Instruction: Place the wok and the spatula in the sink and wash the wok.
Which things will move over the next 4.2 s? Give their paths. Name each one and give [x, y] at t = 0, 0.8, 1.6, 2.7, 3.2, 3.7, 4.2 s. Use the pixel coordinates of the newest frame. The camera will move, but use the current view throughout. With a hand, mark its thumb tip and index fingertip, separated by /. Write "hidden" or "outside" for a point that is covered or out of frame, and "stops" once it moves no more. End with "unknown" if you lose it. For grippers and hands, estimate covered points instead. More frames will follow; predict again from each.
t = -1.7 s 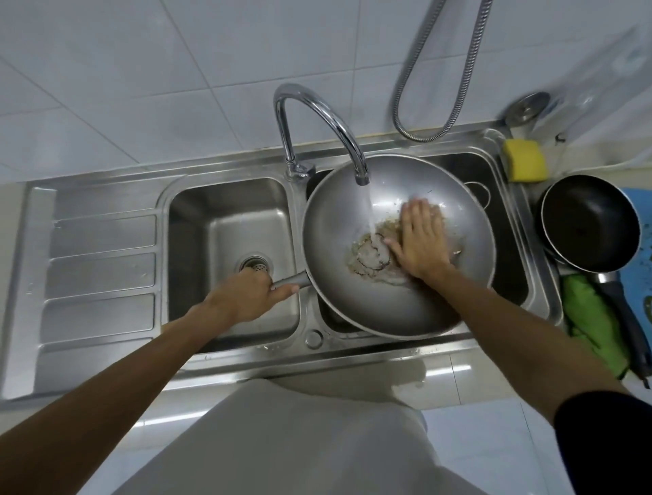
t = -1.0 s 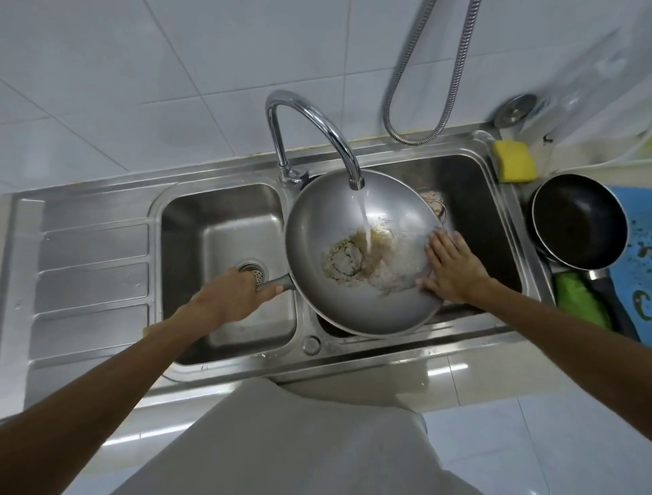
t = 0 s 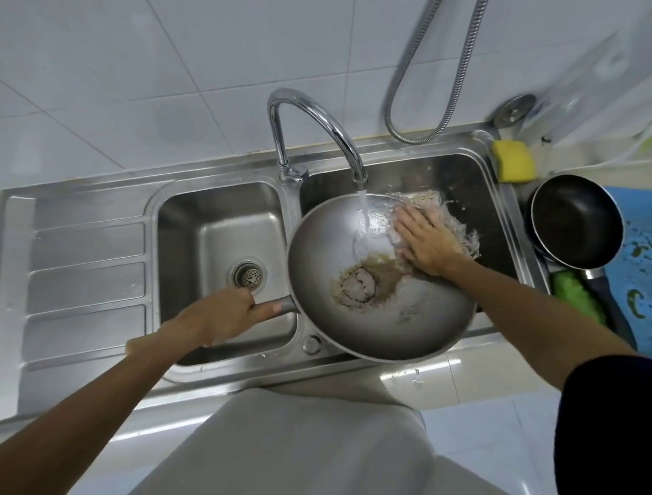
steel wok with wooden handle: [382, 278] [395, 280] [421, 299] [423, 301] [424, 306] [412, 308] [411, 312]
green cloth with black trim: [578, 296] [578, 296] [578, 296] [578, 296] [578, 296] [578, 296] outside
left hand: [284, 307]/[239, 322] [290, 316]/[255, 342] [321, 228]/[310, 178] [338, 328]/[312, 362] [341, 345]/[315, 378] [352, 360]/[328, 402] [370, 388]/[355, 438]
right hand: [399, 245]/[399, 213] [473, 272]/[468, 249] [512, 283]/[510, 278] [530, 267]/[525, 266] [517, 275]/[493, 245] [568, 330]/[574, 323] [568, 334]/[589, 311]

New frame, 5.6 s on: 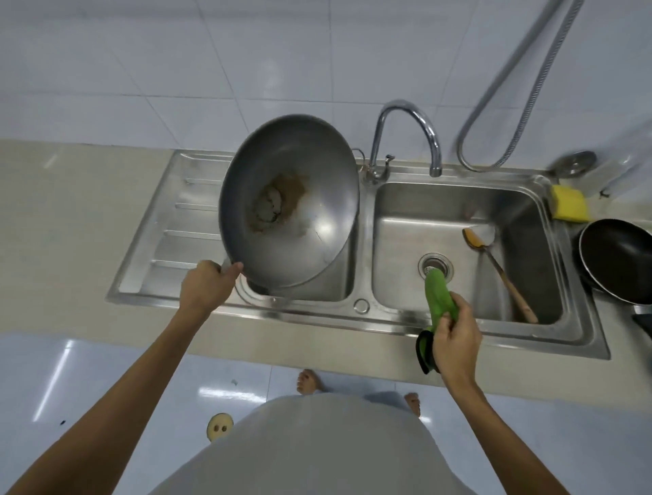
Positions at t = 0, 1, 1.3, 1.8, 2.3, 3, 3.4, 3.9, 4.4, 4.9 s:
steel wok with wooden handle: [289, 202] [267, 194] [280, 204] [300, 217] [302, 222] [305, 221] [305, 220] [303, 214] stops
green cloth with black trim: [437, 311] [400, 275] [402, 280] [400, 276] [397, 273] [373, 255] [341, 209] [337, 208] [325, 225] [276, 245]
left hand: [237, 261]/[222, 290] [216, 258]/[211, 281] [242, 260]/[244, 281] [259, 262]/[259, 285] [261, 267]/[260, 288] [259, 291]/[252, 282] [259, 289]/[248, 275] [268, 271]/[240, 247] [273, 274]/[239, 248] [272, 276]/[241, 250]
right hand: [447, 317]/[450, 297] [413, 277]/[414, 255] [416, 284]/[418, 261] [415, 280]/[415, 259] [411, 276]/[411, 256] [385, 257]/[384, 238] [352, 217]/[350, 200] [333, 234]/[329, 210] [321, 243]/[325, 221] [279, 258]/[274, 238]

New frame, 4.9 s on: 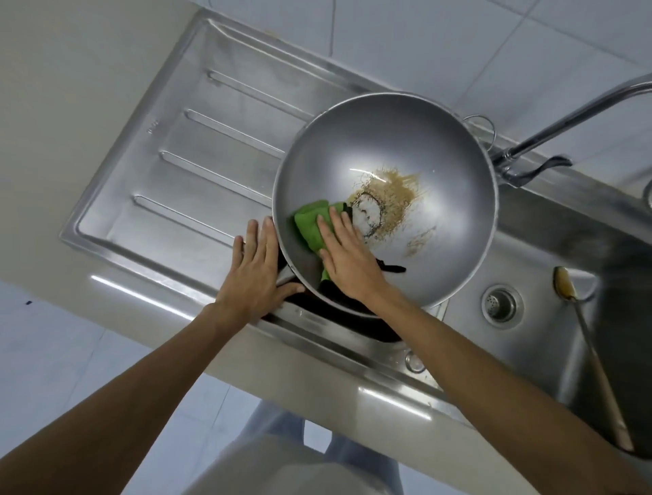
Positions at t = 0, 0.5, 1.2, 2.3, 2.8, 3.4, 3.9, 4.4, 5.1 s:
steel wok with wooden handle: [385, 204] [388, 199] [389, 204] [402, 203] [403, 201] [396, 201] [394, 195] stops
green cloth with black trim: [324, 233] [361, 174] [365, 135] [362, 107] [327, 244] [328, 240] [443, 143] [309, 179] [427, 146]
left hand: [307, 282]/[271, 224] [311, 277]/[272, 220] [307, 275]/[274, 220] [316, 275]/[285, 217] [326, 271]/[285, 215] [322, 270]/[282, 217] [322, 268]/[285, 214] [319, 266]/[279, 214] [312, 269]/[280, 212]
right hand: [321, 250]/[322, 216] [351, 194]/[364, 162] [369, 163]/[369, 118] [354, 112]/[365, 81] [327, 260]/[327, 226] [324, 262]/[323, 228] [457, 175]/[444, 133] [309, 207]/[311, 172] [424, 169]/[432, 135]

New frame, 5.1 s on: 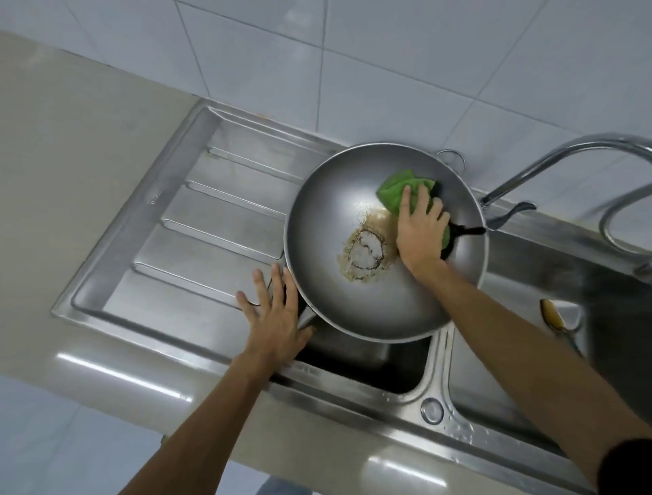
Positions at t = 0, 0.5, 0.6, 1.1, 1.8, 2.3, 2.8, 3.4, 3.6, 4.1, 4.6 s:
steel wok with wooden handle: [385, 242] [386, 242] [385, 243] [382, 242] [381, 242] [372, 254] [433, 346] outside outside outside outside
green cloth with black trim: [410, 199] [308, 242] [318, 218] [455, 214] [339, 296] [378, 325] [485, 441] outside outside outside outside
left hand: [315, 323]/[282, 268] [313, 323]/[281, 269] [312, 324]/[280, 270] [312, 319]/[277, 270] [299, 341]/[281, 321] [292, 356]/[276, 348] [298, 474]/[288, 493] outside outside outside outside
right hand: [409, 219]/[412, 190] [307, 261]/[312, 230] [326, 240]/[323, 207] [457, 253]/[457, 209] [335, 314]/[345, 290] [390, 357]/[390, 324] outside/[519, 461] outside outside outside outside

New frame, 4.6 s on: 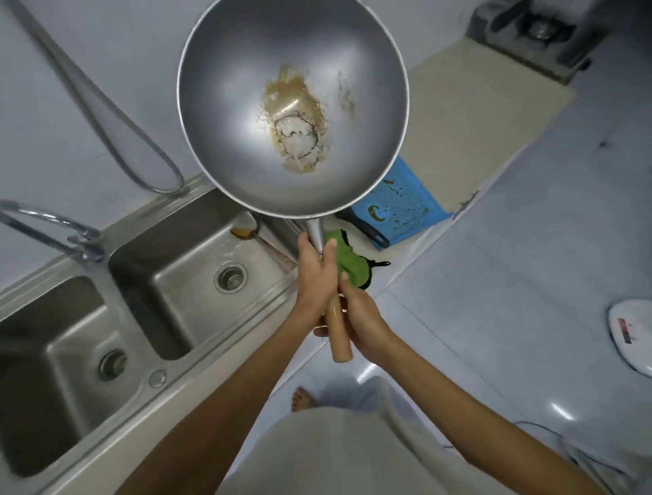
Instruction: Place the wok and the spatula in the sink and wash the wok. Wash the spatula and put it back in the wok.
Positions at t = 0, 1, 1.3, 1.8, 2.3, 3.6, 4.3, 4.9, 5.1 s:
steel wok with wooden handle: [293, 102] [545, 129] [566, 103] [609, 29] [593, 2] [536, 22] [537, 17] [532, 12] [532, 12]
left hand: [330, 241]/[323, 235] [569, 203]/[565, 178] [615, 145]/[607, 131] [635, 39]/[614, 30] outside [610, 2]/[583, 0] [617, 2]/[587, 2] outside outside
right hand: [341, 274]/[315, 293] [590, 216]/[591, 224] [612, 159]/[610, 171] outside outside [635, 17]/[641, 22] outside/[636, 15] outside outside

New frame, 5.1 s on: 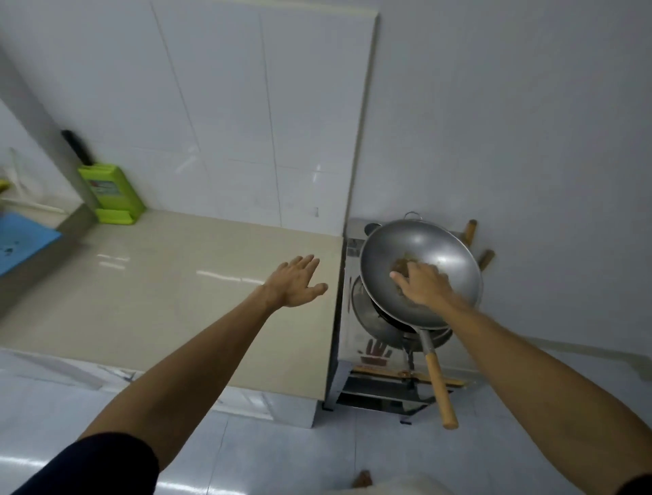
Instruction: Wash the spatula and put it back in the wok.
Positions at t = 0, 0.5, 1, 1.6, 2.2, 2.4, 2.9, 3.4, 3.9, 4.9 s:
left hand: [324, 283]/[314, 256] [56, 268]/[40, 243] outside outside outside outside outside outside outside outside
right hand: [394, 271]/[411, 271] [195, 225]/[222, 218] [50, 213]/[81, 207] outside outside outside outside outside outside outside

